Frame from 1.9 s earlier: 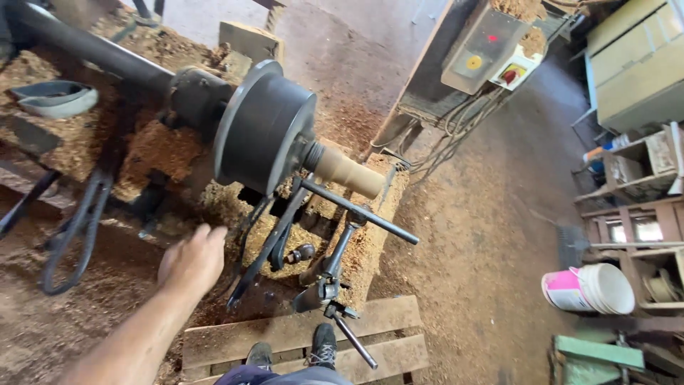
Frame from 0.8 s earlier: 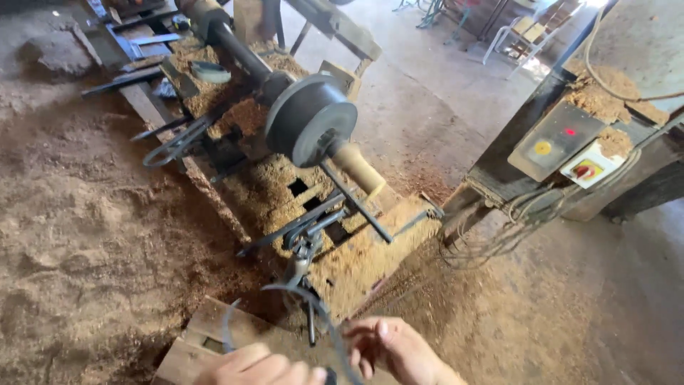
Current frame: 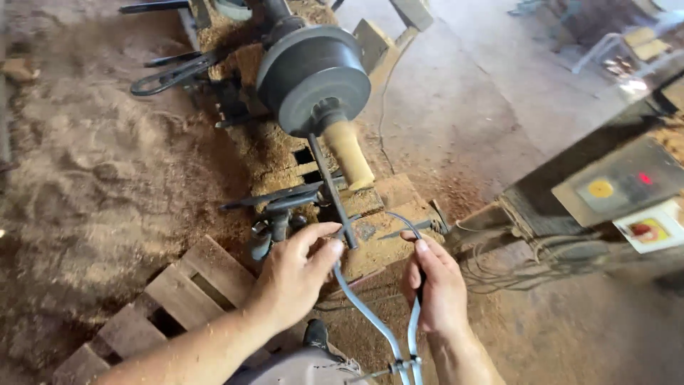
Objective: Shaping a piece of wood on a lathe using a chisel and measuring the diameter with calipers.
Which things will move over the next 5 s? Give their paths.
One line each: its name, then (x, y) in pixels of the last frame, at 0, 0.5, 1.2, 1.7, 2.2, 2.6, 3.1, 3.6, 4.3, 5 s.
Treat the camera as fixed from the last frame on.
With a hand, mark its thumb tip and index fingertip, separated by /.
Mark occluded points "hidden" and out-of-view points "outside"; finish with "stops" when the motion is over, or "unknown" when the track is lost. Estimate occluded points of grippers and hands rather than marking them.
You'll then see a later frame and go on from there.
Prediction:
metal spring calipers: (387, 310) (399, 279) (404, 266) stops
left hand: (334, 245)/(339, 228) (352, 211)/(349, 199) (354, 207)/(353, 193) (355, 206)/(354, 190) (353, 204)/(353, 188) (353, 204)/(353, 189) (352, 205)/(351, 191) stops
right hand: (419, 242)/(400, 233) (418, 210)/(398, 201) (420, 200)/(400, 192) (421, 198)/(402, 189) stops

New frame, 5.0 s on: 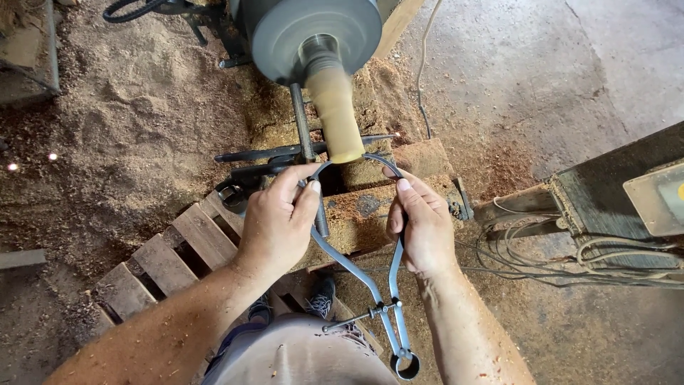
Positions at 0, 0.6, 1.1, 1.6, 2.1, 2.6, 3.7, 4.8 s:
metal spring calipers: (372, 272) (373, 272) (372, 272) (371, 272) (371, 272) (371, 272) (376, 289) outside
left hand: (308, 187)/(319, 169) (309, 187)/(319, 170) (308, 186)/(318, 167) (306, 187)/(316, 167) (306, 187)/(316, 166) (306, 188)/(316, 166) (303, 208)/(312, 189) outside
right hand: (407, 184)/(387, 167) (407, 184)/(386, 167) (405, 182)/(384, 166) (402, 184)/(383, 168) (401, 184)/(382, 166) (402, 183)/(383, 168) (409, 199)/(384, 188) outside

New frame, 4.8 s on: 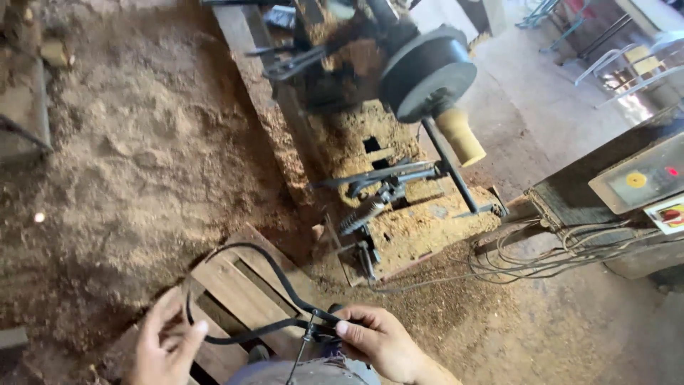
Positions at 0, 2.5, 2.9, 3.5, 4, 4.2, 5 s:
metal spring calipers: (273, 310) (372, 124) stops
wooden-handled chisel: hidden hidden (403, 158) (370, 191) (416, 150) (430, 141) (432, 138)
left hand: (202, 321)/(182, 291) (407, 173)/(404, 178) (395, 160)/(395, 155) (332, 214)/(341, 195) (385, 177)/(403, 162) (410, 179)/(421, 162) (394, 160)/(403, 159)

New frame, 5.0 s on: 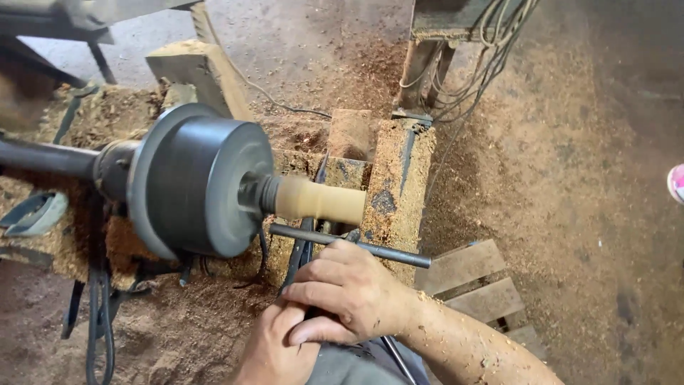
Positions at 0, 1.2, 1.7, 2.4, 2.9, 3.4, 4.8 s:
wooden-handled chisel: (313, 311) (304, 301) (300, 296) (293, 296) (285, 294) (276, 293) (264, 293)
left hand: (309, 326)/(314, 300) (301, 322)/(306, 293) (300, 316)/(300, 300) (297, 310)/(302, 295) (291, 307)/(300, 291) (282, 307)/(296, 289) (269, 316)/(280, 291)
right hand: (293, 345)/(282, 296) (283, 303)/(277, 270) (272, 297)/(272, 260) (262, 300)/(264, 262) (251, 300)/(254, 262) (239, 298)/(244, 263) (219, 300)/(223, 265)

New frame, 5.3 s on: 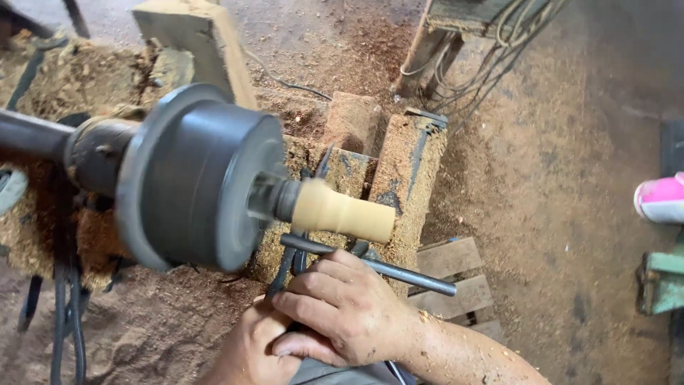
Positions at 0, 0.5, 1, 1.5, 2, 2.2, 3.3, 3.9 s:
wooden-handled chisel: (298, 324) (323, 330) (314, 328) (303, 327) (293, 325) (289, 326) (306, 327) (299, 324)
left hand: (290, 337)/(302, 307) (317, 327)/(332, 298) (305, 328)/(319, 298) (295, 329)/(307, 297) (286, 331)/(296, 295) (279, 333)/(289, 302) (292, 336)/(300, 305) (284, 336)/(292, 306)
right hand: (277, 351)/(272, 299) (343, 352)/(327, 303) (330, 350)/(316, 300) (310, 346)/(296, 297) (292, 344)/(283, 295) (287, 344)/(278, 295) (294, 352)/(288, 299) (286, 348)/(281, 294)

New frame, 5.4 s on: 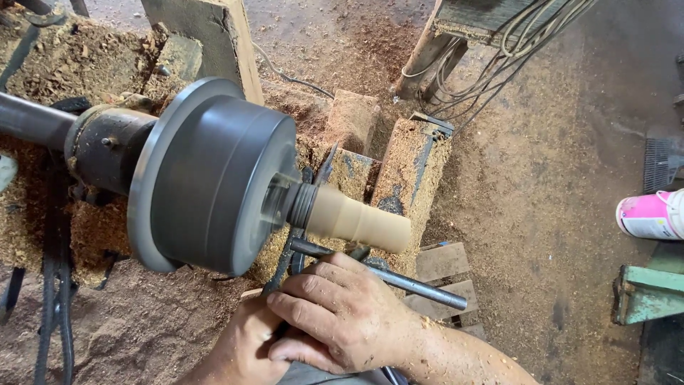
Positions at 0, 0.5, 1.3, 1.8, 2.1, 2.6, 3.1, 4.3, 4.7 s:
wooden-handled chisel: (284, 328) (295, 330) (329, 339) (314, 337) (301, 335) (280, 329) (271, 328) (285, 326) (291, 330)
left hand: (272, 343)/(280, 308) (283, 339)/(291, 303) (323, 351)/(327, 317) (310, 351)/(313, 320) (292, 347)/(295, 318) (272, 342)/(276, 317) (268, 341)/(273, 316) (268, 335)/(274, 319) (271, 336)/(277, 321)
right hand: (270, 357)/(267, 299) (298, 360)/(288, 304) (372, 371)/(351, 316) (349, 369)/(331, 313) (320, 366)/(310, 308) (281, 356)/(273, 302) (260, 359)/(259, 302) (301, 352)/(290, 299) (320, 358)/(307, 303)

